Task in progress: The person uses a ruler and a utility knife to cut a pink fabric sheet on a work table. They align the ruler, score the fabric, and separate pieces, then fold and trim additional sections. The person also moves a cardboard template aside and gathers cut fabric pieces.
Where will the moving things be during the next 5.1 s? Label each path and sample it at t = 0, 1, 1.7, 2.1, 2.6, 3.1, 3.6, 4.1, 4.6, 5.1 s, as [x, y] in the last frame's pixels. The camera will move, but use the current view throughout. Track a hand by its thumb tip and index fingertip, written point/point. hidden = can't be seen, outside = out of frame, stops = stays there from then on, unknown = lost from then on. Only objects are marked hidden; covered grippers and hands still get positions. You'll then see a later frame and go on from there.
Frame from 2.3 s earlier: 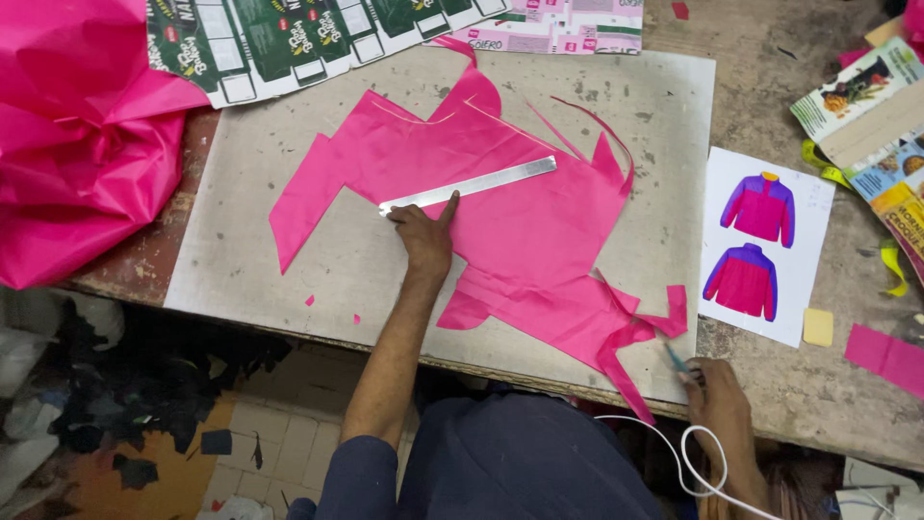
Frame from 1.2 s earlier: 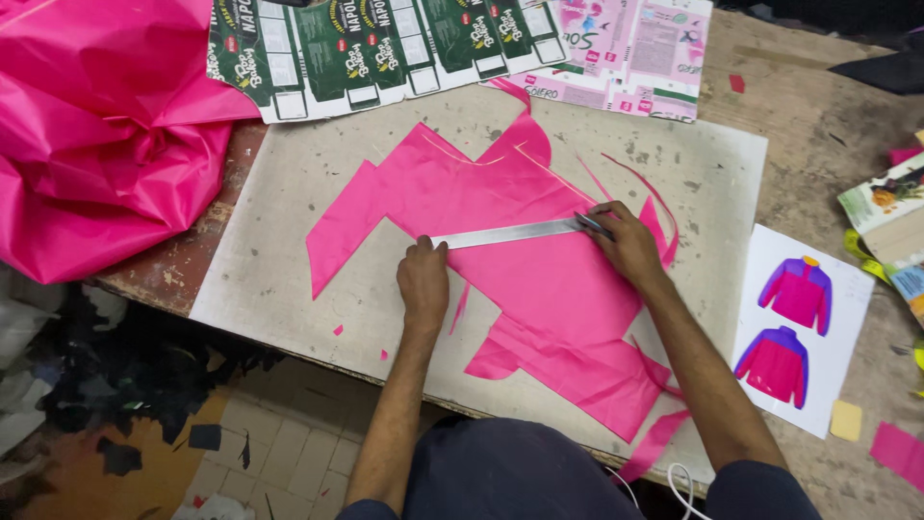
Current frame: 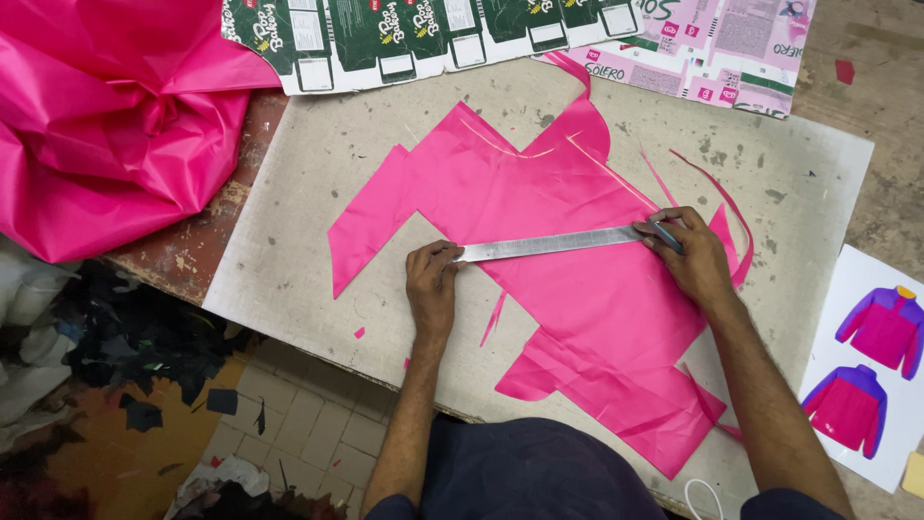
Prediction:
teal utility knife: [666, 235] [662, 234] [661, 233] [657, 233] [641, 235] [634, 247] [639, 243] [647, 238] stops
left hand: [458, 263]/[460, 250] [460, 264]/[464, 253] [461, 263]/[464, 252] [459, 262]/[462, 252] [458, 262]/[459, 249] [490, 275]/[498, 239] [460, 261]/[465, 248] [459, 262]/[464, 251] stops

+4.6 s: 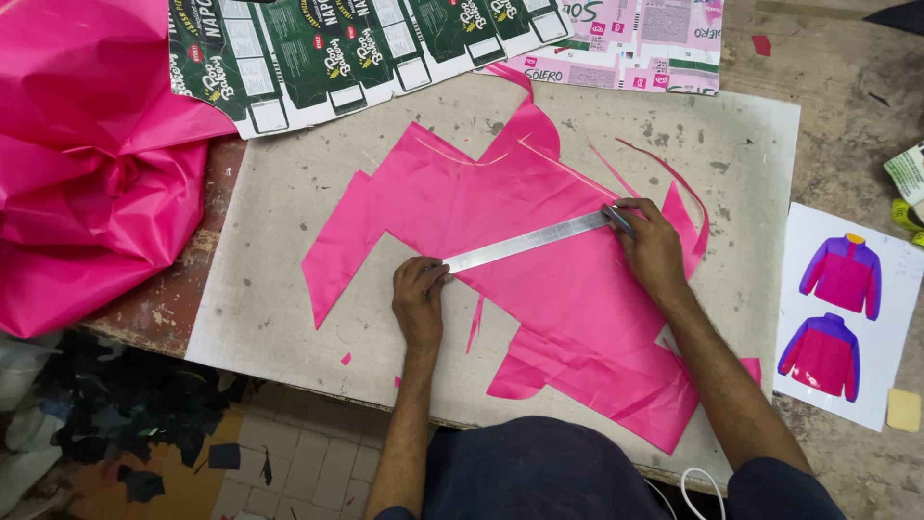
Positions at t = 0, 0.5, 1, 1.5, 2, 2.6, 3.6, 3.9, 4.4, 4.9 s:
teal utility knife: [619, 220] [619, 219] [615, 217] [614, 216] [616, 217] [615, 215] [626, 209] [566, 221] [529, 240] [534, 242]
left hand: [443, 277]/[445, 268] [446, 278]/[445, 269] [445, 279]/[446, 269] [443, 280]/[445, 269] [441, 279]/[443, 271] [463, 286]/[460, 267] [508, 298]/[509, 246] [511, 302]/[510, 246] stops
right hand: [613, 227]/[608, 209] [613, 226]/[609, 212] [614, 227]/[609, 214] [614, 227]/[610, 211] [611, 226]/[609, 207] [614, 225]/[611, 210] [620, 223]/[623, 197] [576, 228]/[569, 221] [538, 248]/[535, 235] [546, 252]/[540, 234]

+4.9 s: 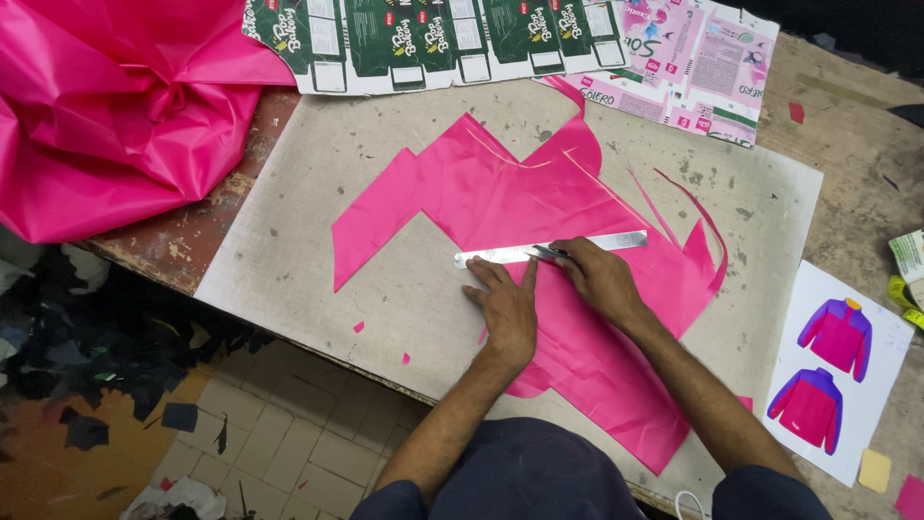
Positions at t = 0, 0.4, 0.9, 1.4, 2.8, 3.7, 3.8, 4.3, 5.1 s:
steel ruler: [550, 250] [547, 250] [547, 247] [547, 250] [550, 253] [576, 250] [576, 248] [575, 249] [606, 248]
teal utility knife: [550, 253] [592, 234] [626, 246] [622, 250] [600, 255] [491, 248] [485, 252] [481, 254] [478, 246]
left hand: [518, 313]/[527, 253] [509, 295]/[514, 255] [460, 279]/[460, 262] [457, 277]/[458, 267] [473, 286]/[477, 264] [515, 298]/[499, 271] [518, 294]/[490, 274] [513, 312]/[483, 276] [479, 296]/[484, 265]
right hand: [560, 264]/[558, 246] [585, 249]/[591, 227] [619, 255]/[619, 231] [620, 255]/[617, 237] [625, 262]/[608, 245] [505, 257]/[489, 241] [503, 259]/[487, 244] [492, 266]/[478, 250] [484, 254]/[472, 243]

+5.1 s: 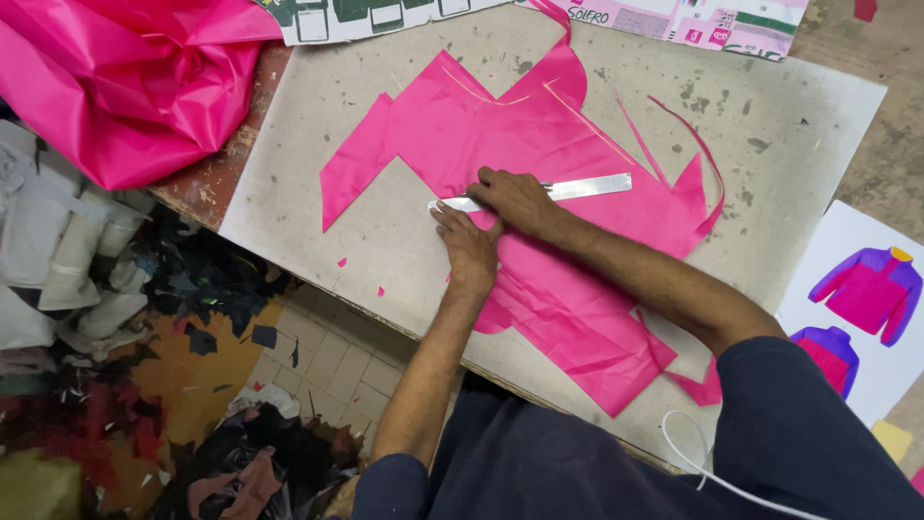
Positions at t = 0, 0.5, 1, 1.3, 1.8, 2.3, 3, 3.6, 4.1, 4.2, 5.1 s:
steel ruler: [552, 191] [540, 198] [551, 193] [504, 201] [529, 198] [520, 217] [487, 227] stops
teal utility knife: [478, 192] [462, 191] [478, 190] [515, 186] [610, 176] [694, 149] [676, 198] [833, 220] [503, 251] [502, 232] [611, 185]
chalk-marked pink fabric sheet: [520, 248] [520, 248] [520, 248] [520, 248] [520, 248] [520, 248] [513, 221] [476, 141] [480, 136] stops
large pink fabric offcut: hidden hidden hidden hidden hidden hidden hidden [647, 293] [599, 278] [606, 273] [585, 297]
left hand: [486, 242]/[494, 212] [490, 229]/[469, 219] [489, 234]/[486, 218] [481, 235]/[504, 201] [479, 234]/[507, 196] [490, 224]/[517, 177] [479, 149]/[471, 113] [491, 167]/[481, 130] [489, 184]/[477, 129] [492, 189]/[478, 130] [496, 197]/[481, 134]
right hand: [483, 200]/[472, 189] [461, 197]/[455, 185] [480, 199]/[470, 187] [511, 199]/[504, 190] [614, 186]/[599, 175] [701, 146]/[689, 135] [668, 214]/[685, 194] [788, 238]/[845, 216] [507, 245]/[518, 211] [513, 234]/[521, 206] [593, 192]/[609, 176]

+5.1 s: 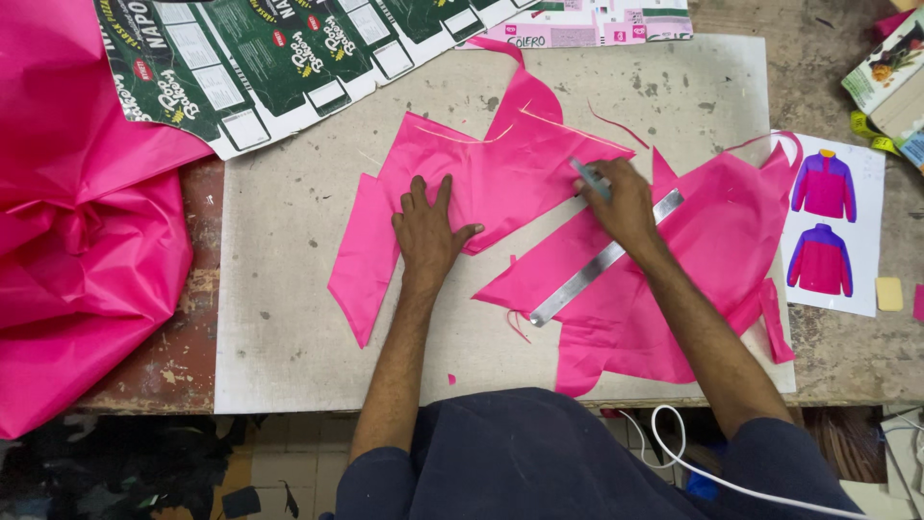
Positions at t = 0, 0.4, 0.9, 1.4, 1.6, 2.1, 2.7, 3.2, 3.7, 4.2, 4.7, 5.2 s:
teal utility knife: [591, 179] [576, 210] [579, 214] [578, 216] [577, 215] [672, 291] [748, 372] [755, 359] [547, 377] [568, 382] [529, 479] [489, 332]
chalk-marked pink fabric sheet: [484, 173] [476, 179] [473, 183] [462, 181] [462, 181] [462, 181] [462, 181] [462, 181] [462, 181] [462, 181] [462, 181] [484, 197]
left hand: [482, 232]/[443, 179] [471, 234]/[426, 187] [423, 235]/[387, 203] [422, 237]/[384, 204] [422, 237]/[383, 203] [407, 235]/[376, 203] [508, 386]/[528, 362] [523, 386]/[551, 370] [437, 455]/[462, 461] [399, 451]/[424, 466] [358, 364]/[388, 370] [478, 147]/[516, 153]
right hand: [578, 191]/[583, 172] [584, 222]/[574, 191] [585, 226]/[576, 192] [583, 226]/[575, 193] [585, 227]/[574, 193] [677, 313]/[677, 296] [775, 393]/[773, 382] [771, 374]/[773, 371] [564, 399]/[567, 398] [583, 398]/[584, 392] [527, 473]/[534, 462] [485, 351]/[489, 330]

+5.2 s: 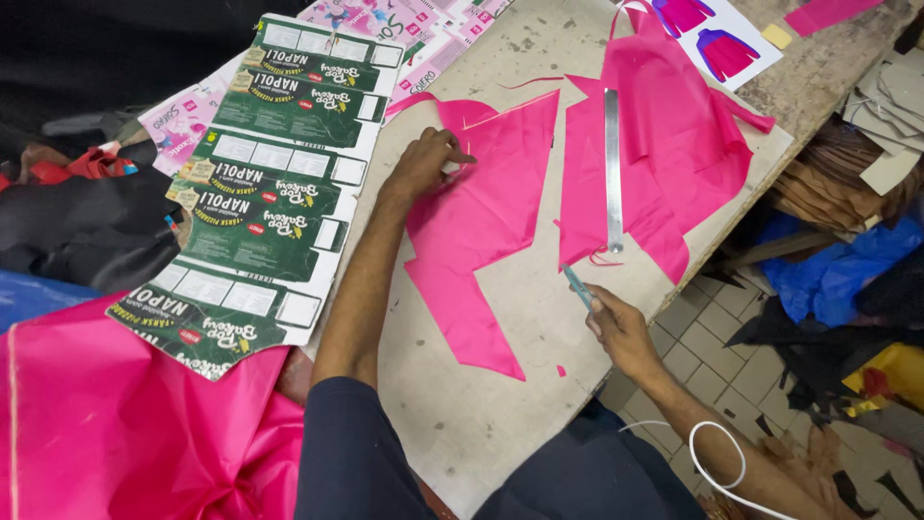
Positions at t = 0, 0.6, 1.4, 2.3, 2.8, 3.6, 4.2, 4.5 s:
teal utility knife: [580, 290] [495, 223] [486, 198] [559, 327] [474, 308] [596, 155] [535, 197] [536, 196]
chalk-marked pink fabric sheet: [479, 209] [480, 221] [481, 227] [483, 215] [488, 175] [476, 182] [481, 193] [491, 181]
left hand: [444, 181]/[475, 160] [450, 199]/[484, 176] [462, 191]/[478, 175] [470, 175]/[457, 160] [454, 184]/[444, 174] [447, 186]/[449, 180] [450, 201]/[455, 192] [480, 180]/[467, 172]
right hand: [593, 304]/[577, 290] [498, 237]/[498, 211] [489, 215]/[483, 190] [555, 337]/[543, 306] [485, 323]/[469, 301] [603, 164]/[592, 150] [551, 203]/[532, 184] [552, 203]/[532, 183]

